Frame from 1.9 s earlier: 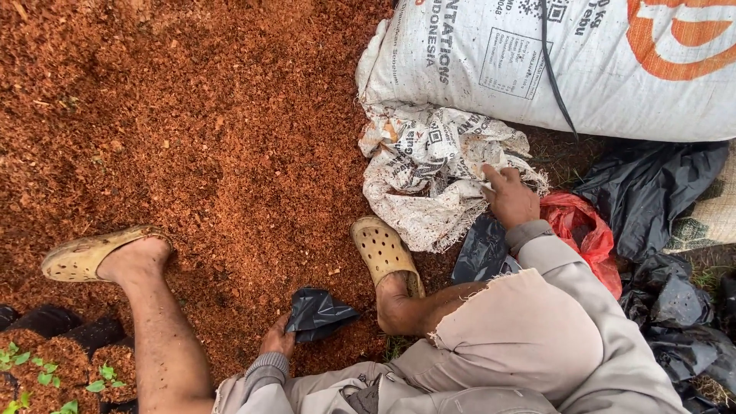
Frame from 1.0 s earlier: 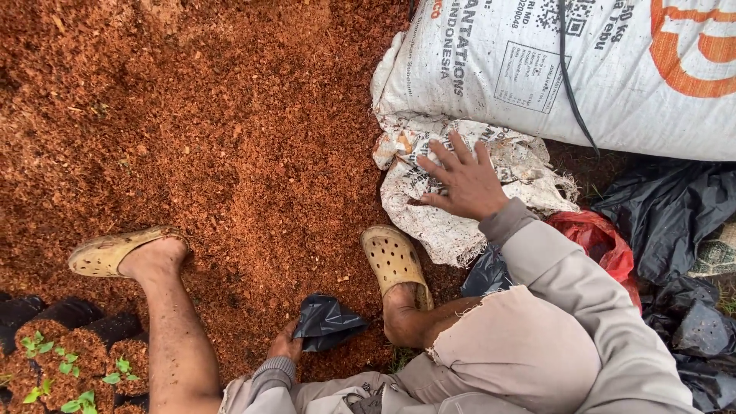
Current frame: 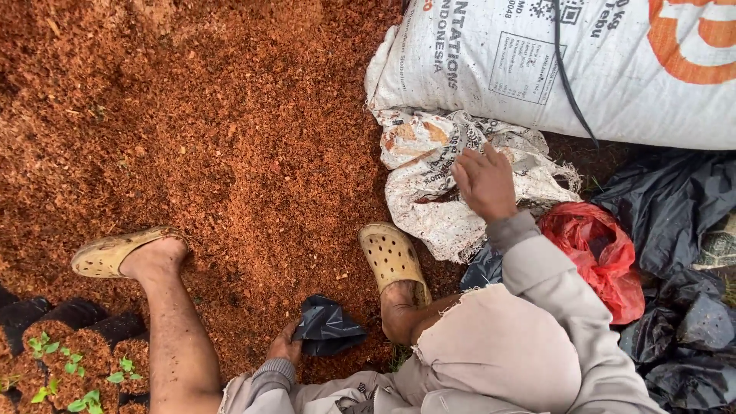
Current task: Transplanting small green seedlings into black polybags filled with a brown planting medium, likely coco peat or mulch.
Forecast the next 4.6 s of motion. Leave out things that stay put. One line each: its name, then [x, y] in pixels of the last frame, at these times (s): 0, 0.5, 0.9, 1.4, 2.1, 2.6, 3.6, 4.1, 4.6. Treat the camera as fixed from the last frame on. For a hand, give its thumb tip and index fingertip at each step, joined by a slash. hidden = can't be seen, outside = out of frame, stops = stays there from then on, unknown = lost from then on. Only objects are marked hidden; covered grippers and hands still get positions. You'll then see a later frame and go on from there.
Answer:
crumpled white woven sack: [454, 182] [459, 191] [461, 175] [461, 150] [474, 168] [456, 167] stops
small black polybag: [329, 325] [337, 314] [352, 313] [350, 307] [341, 313] [332, 300] [336, 295] [334, 290] [343, 283]
left hand: [111, 268]/[145, 240] [125, 268]/[155, 241] [133, 270]/[160, 240] [139, 248]/[156, 224] [124, 267]/[161, 237] [309, 314]/[315, 298] [342, 303]/[344, 291] [335, 301]/[338, 283] [327, 306]/[326, 283]
right hand: [451, 170]/[453, 163] [568, 163]/[563, 155] [489, 155]/[505, 169] [573, 110]/[555, 104] [573, 134]/[563, 130] [326, 282]/[325, 259] [343, 332]/[337, 319] [333, 323]/[331, 321] [341, 297]/[350, 298]

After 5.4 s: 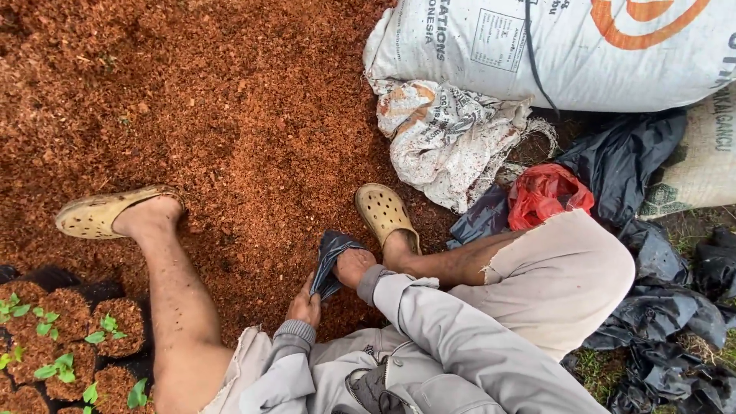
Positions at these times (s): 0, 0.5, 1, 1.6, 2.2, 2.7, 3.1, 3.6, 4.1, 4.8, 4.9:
small black polybag: [333, 259] [336, 262] [333, 266] [344, 247] [350, 261] [342, 253] [334, 271] [340, 279] [219, 257] [275, 273] [287, 273]
left hand: [313, 295]/[310, 274] [321, 290]/[309, 268] [311, 295]/[305, 273] [327, 274]/[319, 255] [333, 286]/[325, 258] [320, 284]/[318, 266] [310, 308]/[302, 287] [322, 294]/[318, 280] [215, 290]/[209, 276] [255, 297]/[259, 283] [265, 295]/[268, 282]
right hand: [323, 248]/[340, 260] [329, 275]/[347, 273] [329, 263]/[337, 263] [340, 265]/[340, 261] [344, 281]/[348, 276] [336, 278]/[342, 278] [334, 279]/[333, 276] [337, 303]/[331, 294] [332, 282]/[331, 267] [278, 211]/[283, 208] [265, 184]/[270, 175]

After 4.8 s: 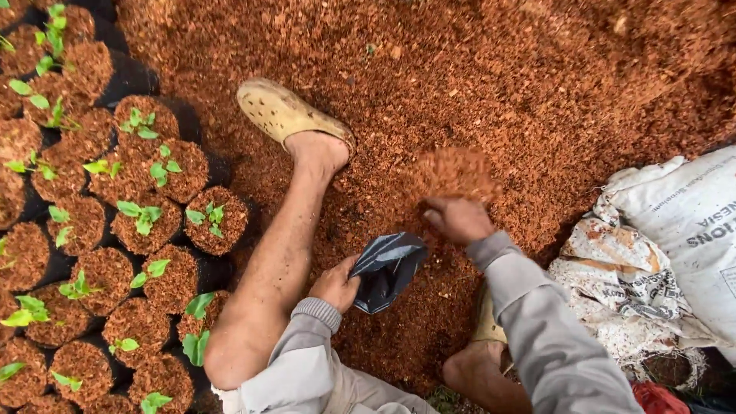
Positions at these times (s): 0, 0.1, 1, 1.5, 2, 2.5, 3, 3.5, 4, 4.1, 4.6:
small black polybag: [388, 271] [394, 278] [401, 272] [402, 265] [399, 257] [395, 259] [393, 269] [393, 268] [392, 262] stops
left hand: [357, 279]/[359, 260] [362, 281]/[364, 264] [377, 276]/[371, 250] [378, 271]/[373, 252] [380, 266]/[376, 250] [386, 267]/[387, 248] [395, 296]/[400, 285] [389, 284]/[398, 294] [398, 293]/[407, 302] [397, 292]/[402, 298] [393, 290]/[396, 300]
right hand: [429, 216]/[427, 211] [448, 188]/[450, 177] [462, 253]/[467, 237] [396, 295]/[392, 274] [396, 273]/[396, 272] [407, 278]/[400, 276] [438, 286]/[446, 252] [448, 272]/[452, 259] [399, 271]/[394, 265] [399, 271]/[395, 267] [392, 279]/[402, 281]

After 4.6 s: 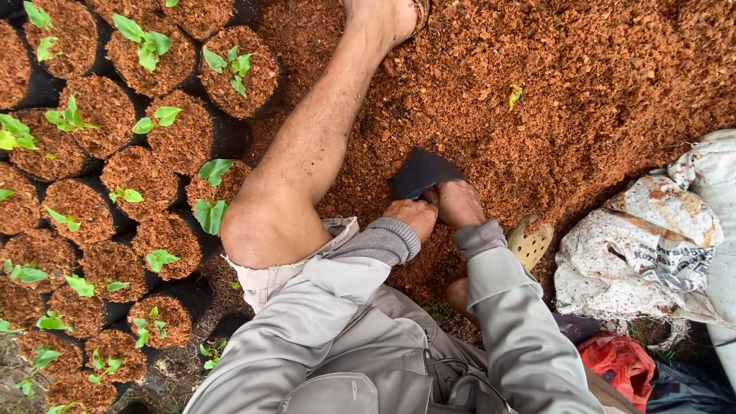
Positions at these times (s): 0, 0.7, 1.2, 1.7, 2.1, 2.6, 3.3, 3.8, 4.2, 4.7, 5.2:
small black polybag: [425, 175] [431, 180] [451, 195] [443, 180] [440, 187] [436, 182] [436, 189] [432, 188] [432, 180] [431, 194] [444, 194]
left hand: [429, 205]/[425, 216] [437, 196]/[434, 195] [422, 173]/[418, 166] [415, 177]/[409, 170] [415, 177]/[409, 173] [435, 215]/[433, 204] [414, 207]/[427, 198] [424, 196]/[426, 201] [425, 196]/[427, 198] [429, 236]/[430, 231] [444, 185]/[444, 180]
right hand: [425, 195]/[434, 199] [466, 192]/[463, 189] [474, 202]/[471, 212] [443, 185]/[443, 182] [432, 202]/[431, 197] [554, 102]/[578, 87] [507, 186]/[533, 170] [431, 190]/[440, 165] [435, 198]/[428, 187] [595, 130]/[619, 117] [472, 206]/[494, 180]

